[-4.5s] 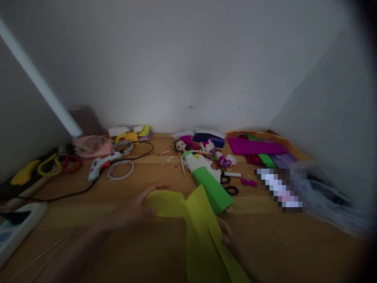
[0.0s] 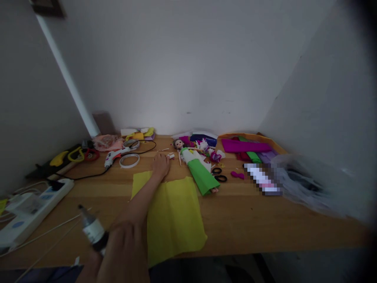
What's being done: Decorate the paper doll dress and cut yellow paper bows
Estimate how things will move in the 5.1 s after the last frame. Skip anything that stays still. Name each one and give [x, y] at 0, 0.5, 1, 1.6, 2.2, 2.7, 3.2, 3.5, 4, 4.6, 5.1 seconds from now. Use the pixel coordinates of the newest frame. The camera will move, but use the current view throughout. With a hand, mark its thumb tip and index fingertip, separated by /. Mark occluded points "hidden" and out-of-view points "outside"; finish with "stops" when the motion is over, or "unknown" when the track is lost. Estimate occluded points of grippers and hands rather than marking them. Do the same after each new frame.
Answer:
yellow crepe paper sheet: [172, 214] [172, 214] [172, 214] [169, 208] [163, 221] [160, 230] [132, 224] [138, 233] [156, 230] stops
white marker pen: hidden hidden hidden [191, 184] [192, 185] [196, 196] [202, 210] [204, 187] [204, 194] [201, 192] [200, 193]
left hand: [169, 159]/[166, 155] [169, 158]/[165, 154] [170, 157]/[167, 153] [197, 261]/[201, 221] [186, 239]/[194, 215] [169, 244]/[178, 246] [176, 249]/[181, 213] [193, 263]/[189, 218] [180, 229]/[190, 212] [184, 224]/[189, 209] [183, 223]/[189, 209]

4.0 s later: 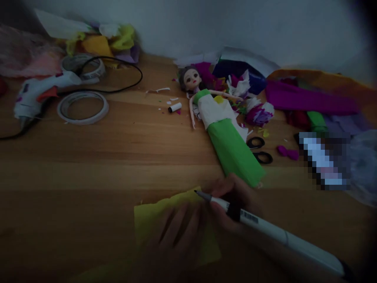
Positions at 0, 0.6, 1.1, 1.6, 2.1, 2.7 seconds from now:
white marker pen: [268, 230] [253, 214] stops
left hand: [191, 247]/[209, 222] [196, 237]/[207, 214] [195, 237]/[206, 214] [195, 237]/[206, 214] [196, 237]/[206, 213] [196, 241]/[205, 216]
right hand: [208, 202]/[219, 201] [201, 193]/[210, 205] [200, 195]/[208, 204] [201, 197]/[208, 206] [201, 194]/[210, 202] [204, 194]/[213, 201]

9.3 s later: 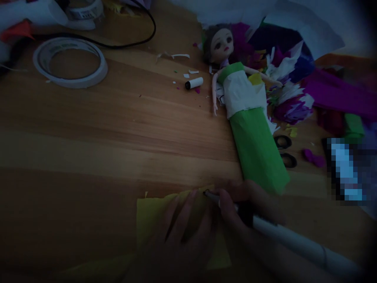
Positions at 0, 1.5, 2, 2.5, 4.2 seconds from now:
white marker pen: [286, 237] [283, 236] [286, 236] [289, 235] [300, 247]

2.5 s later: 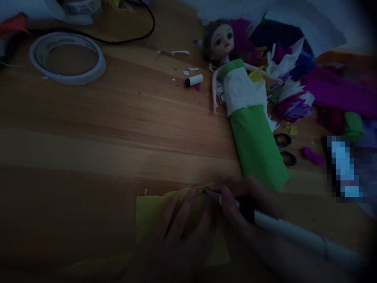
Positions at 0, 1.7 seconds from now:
white marker pen: [287, 231] [299, 243]
right hand: [222, 190]/[233, 208] [240, 199]/[244, 211]

